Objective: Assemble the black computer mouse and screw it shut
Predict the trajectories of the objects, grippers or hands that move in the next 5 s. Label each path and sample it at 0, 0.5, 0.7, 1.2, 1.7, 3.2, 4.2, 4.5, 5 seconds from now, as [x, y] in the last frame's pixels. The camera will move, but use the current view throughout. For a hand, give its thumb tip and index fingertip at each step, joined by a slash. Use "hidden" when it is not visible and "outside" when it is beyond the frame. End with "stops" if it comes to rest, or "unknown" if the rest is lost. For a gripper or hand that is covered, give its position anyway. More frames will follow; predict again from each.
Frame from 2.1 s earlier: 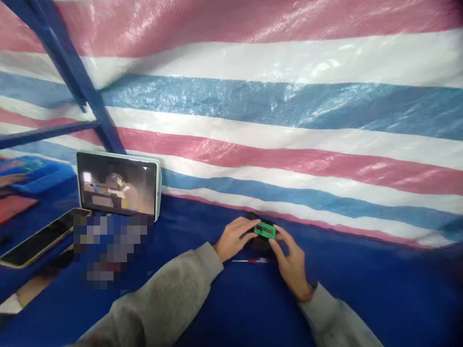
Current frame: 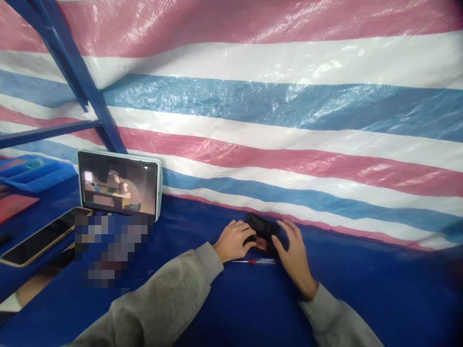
black mouse top shell: [263, 227] [264, 229] [266, 230] [267, 229] [264, 237] stops
left hand: [257, 244]/[256, 237] [257, 243]/[257, 236] [257, 243]/[256, 236] [259, 240]/[255, 213] [260, 248]/[261, 223] stops
right hand: [275, 235]/[278, 222] [273, 235]/[275, 230] [273, 236]/[276, 231] [283, 234]/[283, 231] [273, 241]/[277, 223] [266, 247]/[261, 232] stops

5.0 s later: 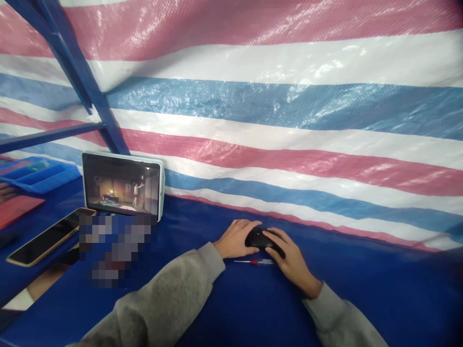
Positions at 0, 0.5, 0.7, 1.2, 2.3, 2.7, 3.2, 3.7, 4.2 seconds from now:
black mouse top shell: [263, 239] [263, 239] [263, 238] [263, 239] [270, 230] [277, 230] [273, 233] [262, 238] [263, 239]
left hand: [259, 252]/[263, 224] [259, 252]/[263, 224] [259, 252]/[263, 225] [259, 252]/[263, 224] [261, 248]/[261, 218] [258, 240]/[258, 235] [262, 242]/[259, 219] [259, 253]/[261, 217] [259, 252]/[262, 220]
right hand: [269, 248]/[264, 232] [269, 247]/[264, 233] [268, 247]/[263, 232] [268, 247]/[263, 232] [280, 237]/[279, 225] [283, 236]/[283, 225] [282, 240]/[281, 228] [268, 248]/[264, 232] [268, 247]/[263, 232]

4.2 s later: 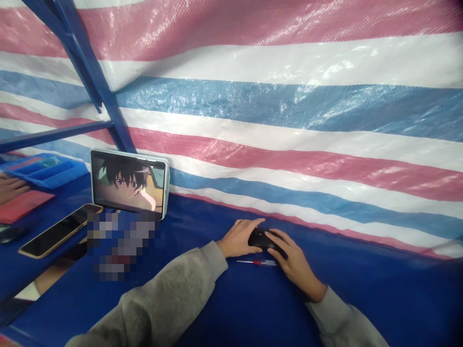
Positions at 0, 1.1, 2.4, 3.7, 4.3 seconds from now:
small screwdriver with clear and red handle: [260, 263] [260, 263] [268, 217] [269, 217] [289, 218]
left hand: [262, 253]/[266, 221] [261, 236]/[268, 228] [256, 224]/[257, 223] [254, 224]/[254, 224] [261, 241]/[269, 231]
right hand: [271, 249]/[266, 233] [278, 267]/[275, 262] [282, 211]/[279, 210] [282, 210]/[281, 211] [297, 205]/[299, 212]

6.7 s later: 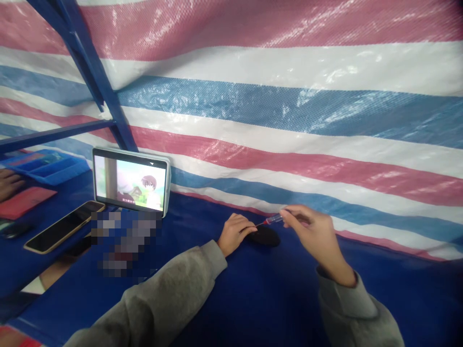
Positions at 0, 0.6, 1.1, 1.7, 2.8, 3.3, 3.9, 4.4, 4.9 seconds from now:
black mouse top shell: [265, 238] [263, 237] [263, 237] [267, 238] [269, 238] [269, 240] [275, 243] stops
black mouse base: [265, 236] [263, 235] [263, 235] [267, 235] [269, 236] [269, 238] [275, 241] stops
small screwdriver with clear and red handle: [271, 220] [269, 220] [268, 218] [296, 215] [286, 220] [289, 225] [298, 228] stops
left hand: [258, 229]/[257, 229] [253, 222]/[251, 225] [252, 222]/[252, 224] [264, 245]/[268, 231] [265, 247]/[269, 231] [261, 246]/[269, 231] [266, 251]/[275, 236] [264, 250]/[273, 235] [264, 248]/[273, 234]
right hand: [283, 213]/[282, 214] [281, 213]/[289, 227] [273, 213]/[275, 215] [292, 205]/[299, 212] [281, 212]/[292, 222] [285, 215]/[289, 223] [296, 219]/[296, 225] [295, 219]/[294, 224] [295, 219]/[291, 222]

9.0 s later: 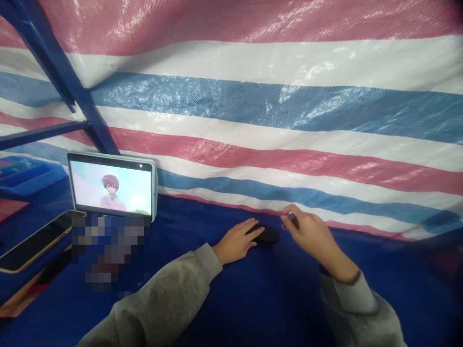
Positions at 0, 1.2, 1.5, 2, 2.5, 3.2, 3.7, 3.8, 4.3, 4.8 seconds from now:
black mouse top shell: [266, 236] [254, 232] [258, 235] stops
small screwdriver with clear and red handle: [285, 225] [252, 262] stops
left hand: [256, 243]/[265, 229] [248, 224]/[252, 223] [248, 229]/[254, 223] [249, 234]/[253, 232] [248, 234]/[252, 232] [249, 235]/[250, 236] stops
right hand: [284, 217]/[283, 216] [260, 241]/[260, 224] [260, 242]/[261, 229] stops

